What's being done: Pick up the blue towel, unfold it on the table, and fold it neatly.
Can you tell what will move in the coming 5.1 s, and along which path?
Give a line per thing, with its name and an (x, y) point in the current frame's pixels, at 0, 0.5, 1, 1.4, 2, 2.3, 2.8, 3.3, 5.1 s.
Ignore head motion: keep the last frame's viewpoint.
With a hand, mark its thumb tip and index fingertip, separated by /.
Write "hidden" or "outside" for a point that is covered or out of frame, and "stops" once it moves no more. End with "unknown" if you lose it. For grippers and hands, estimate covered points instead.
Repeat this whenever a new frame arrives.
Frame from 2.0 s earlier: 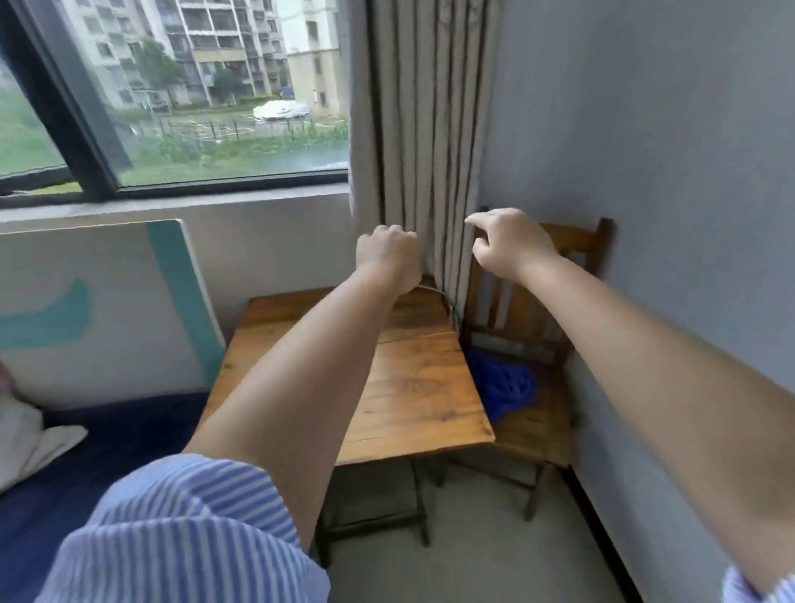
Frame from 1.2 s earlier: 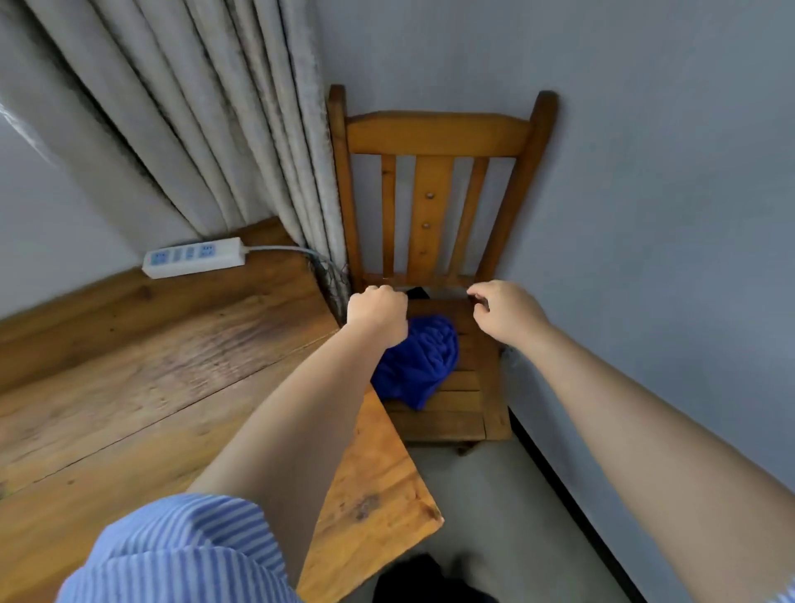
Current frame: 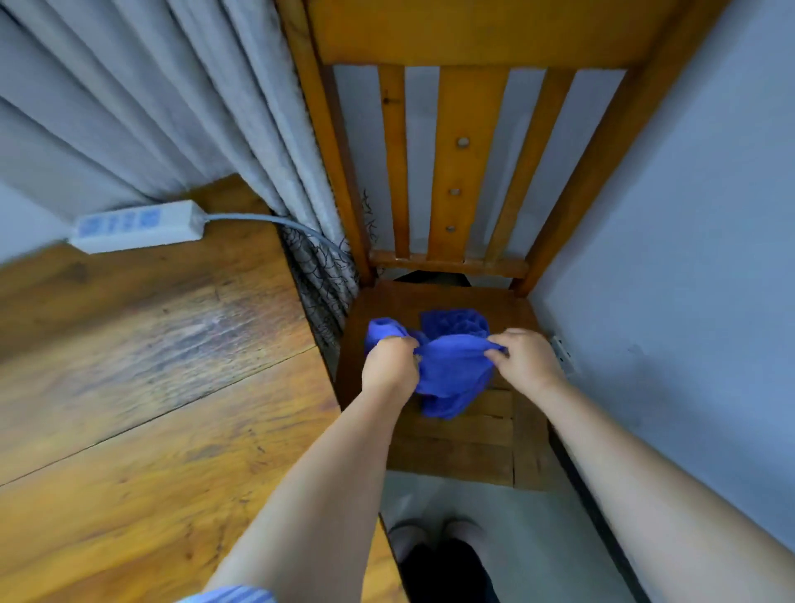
blue towel: (447, 363) (245, 220) outside outside (43, 558) (19, 584) outside outside outside
left hand: (408, 352)/(411, 345) outside outside outside outside outside outside outside outside
right hand: (485, 346)/(483, 331) (179, 4)/(189, 1) outside outside (7, 564)/outside (11, 573)/(6, 572) outside outside outside/(146, 591)

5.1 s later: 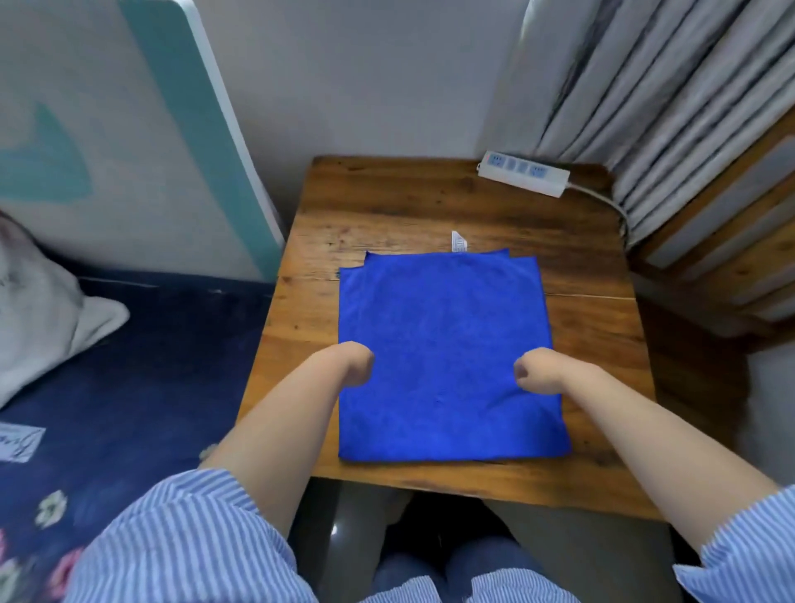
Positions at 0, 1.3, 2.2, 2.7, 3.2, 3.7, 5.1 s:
blue towel: (447, 356) (448, 342) (449, 339) (442, 358) (443, 355) (442, 353) (428, 296)
left hand: (359, 364)/(356, 370) (389, 261)/(391, 264) (346, 274)/(347, 266) (355, 262)/(357, 264) (344, 269)/(347, 272) (343, 276)/(346, 272) (304, 178)/(323, 193)
right hand: (522, 376)/(523, 381) (523, 273)/(526, 263) (507, 236)/(503, 237) (505, 258)/(496, 263) (502, 255)/(502, 256) (496, 256)/(497, 256) (569, 218)/(559, 220)

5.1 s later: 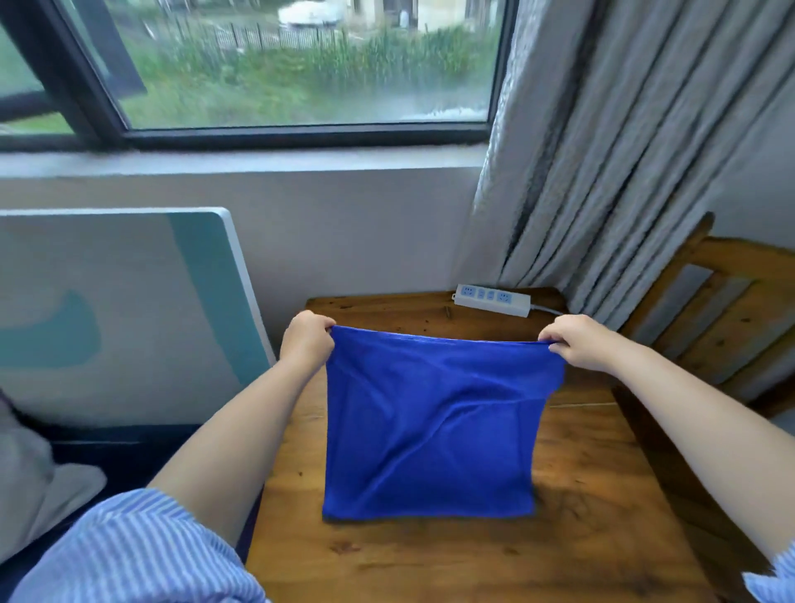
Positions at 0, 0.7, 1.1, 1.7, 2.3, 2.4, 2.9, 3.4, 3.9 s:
blue towel: (435, 423) (463, 262) (462, 309) (414, 250) (419, 416) (420, 425) stops
left hand: (318, 331)/(335, 341) (304, 188)/(320, 190) (313, 207)/(330, 216) (280, 217)/(291, 213) (307, 504)/(316, 508) (308, 518)/(320, 517) (357, 460)/(349, 464) (383, 380)/(379, 363) (342, 355)/(340, 344)
right hand: (548, 344)/(540, 345) (655, 192)/(640, 188) (630, 200)/(610, 201) (541, 209)/(535, 206) (570, 532)/(546, 516) (566, 548)/(543, 527) (471, 474)/(475, 462) (443, 379)/(441, 360) (482, 346)/(480, 336)

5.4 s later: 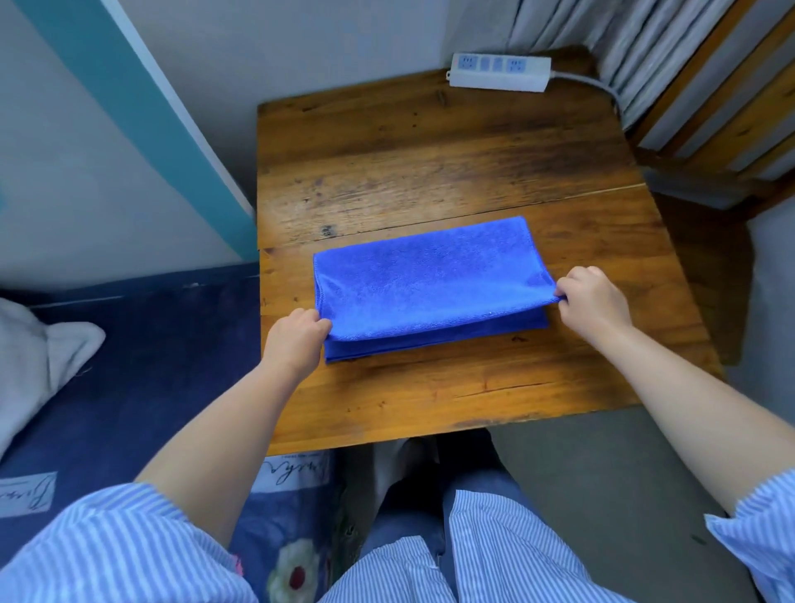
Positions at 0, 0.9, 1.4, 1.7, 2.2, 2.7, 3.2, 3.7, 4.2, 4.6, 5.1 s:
blue towel: (432, 286) (429, 287) (429, 287) (429, 287) (433, 284) (473, 292) (523, 229) (508, 269) (502, 278) stops
left hand: (314, 332)/(320, 328) (372, 293)/(359, 266) (378, 311)/(359, 285) (403, 296)/(386, 265) (436, 276)/(420, 244) (531, 232)/(530, 223) (503, 137)/(520, 121) (437, 256)/(449, 258) (410, 309)/(431, 292) (445, 291)/(430, 276) (444, 301)/(427, 282)
right hand: (574, 294)/(565, 293) (459, 293)/(459, 262) (512, 285)/(530, 260) (517, 304)/(550, 283) (519, 307)/(534, 311) (544, 311)/(548, 303) (626, 161)/(612, 156) (564, 318)/(552, 305) (529, 373)/(520, 359) (539, 276)/(521, 268) (509, 249)/(506, 221)

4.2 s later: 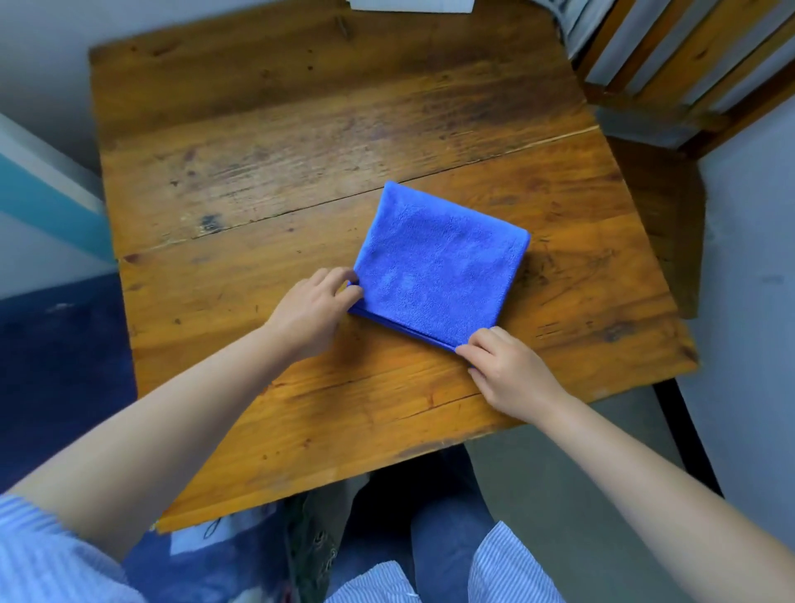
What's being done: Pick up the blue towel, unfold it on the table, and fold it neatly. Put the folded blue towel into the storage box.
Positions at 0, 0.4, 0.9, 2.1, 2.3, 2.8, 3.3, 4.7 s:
blue towel: (439, 265) (434, 269) (434, 269) (82, 541) outside hidden hidden outside
left hand: (329, 317)/(354, 290) (369, 289)/(350, 270) (371, 301)/(349, 276) outside outside unknown
right hand: (481, 379)/(469, 364) (482, 262)/(460, 252) (446, 224)/(439, 189) (149, 422)/(121, 412) outside unknown

